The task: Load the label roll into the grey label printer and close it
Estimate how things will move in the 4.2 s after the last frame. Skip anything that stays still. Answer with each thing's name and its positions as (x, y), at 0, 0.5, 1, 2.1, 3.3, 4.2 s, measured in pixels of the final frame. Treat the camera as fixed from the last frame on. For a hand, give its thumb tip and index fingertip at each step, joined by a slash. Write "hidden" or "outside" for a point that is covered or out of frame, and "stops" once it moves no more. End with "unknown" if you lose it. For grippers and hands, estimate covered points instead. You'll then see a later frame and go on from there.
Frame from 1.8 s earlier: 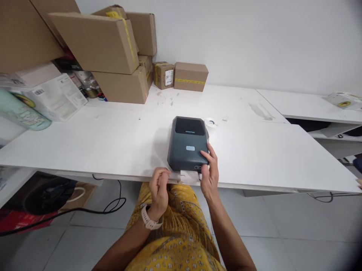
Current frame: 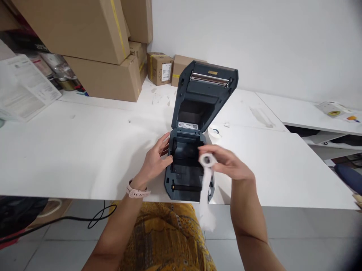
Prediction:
small, nearly empty label roll: (207, 160) (233, 154) (222, 152) hidden hidden (223, 157)
large white label roll: (214, 134) (214, 134) (214, 134) hidden (184, 151) (190, 152)
left hand: (174, 156)/(170, 133) (176, 155)/(172, 136) (178, 154)/(173, 138) (177, 154)/(170, 134) (173, 156)/(167, 133) (192, 175)/(198, 160)
right hand: (212, 166)/(201, 150) (231, 158)/(234, 150) (237, 149)/(228, 139) unknown

